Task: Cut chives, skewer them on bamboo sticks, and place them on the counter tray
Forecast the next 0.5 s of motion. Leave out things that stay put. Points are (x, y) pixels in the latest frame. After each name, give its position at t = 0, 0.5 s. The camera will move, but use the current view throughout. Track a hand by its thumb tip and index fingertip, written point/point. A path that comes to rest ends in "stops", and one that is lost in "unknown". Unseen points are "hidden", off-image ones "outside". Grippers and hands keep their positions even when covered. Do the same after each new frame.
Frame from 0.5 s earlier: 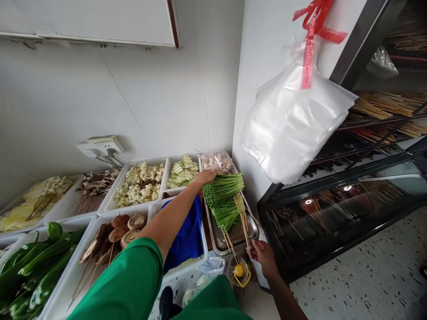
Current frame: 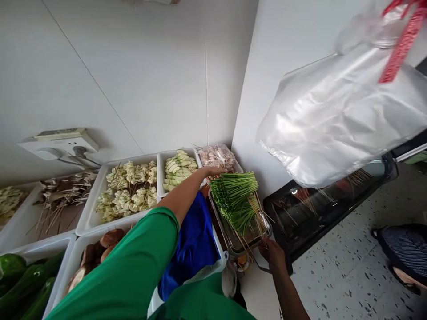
right hand: (264, 236)/(265, 241) (261, 231)/(264, 232)

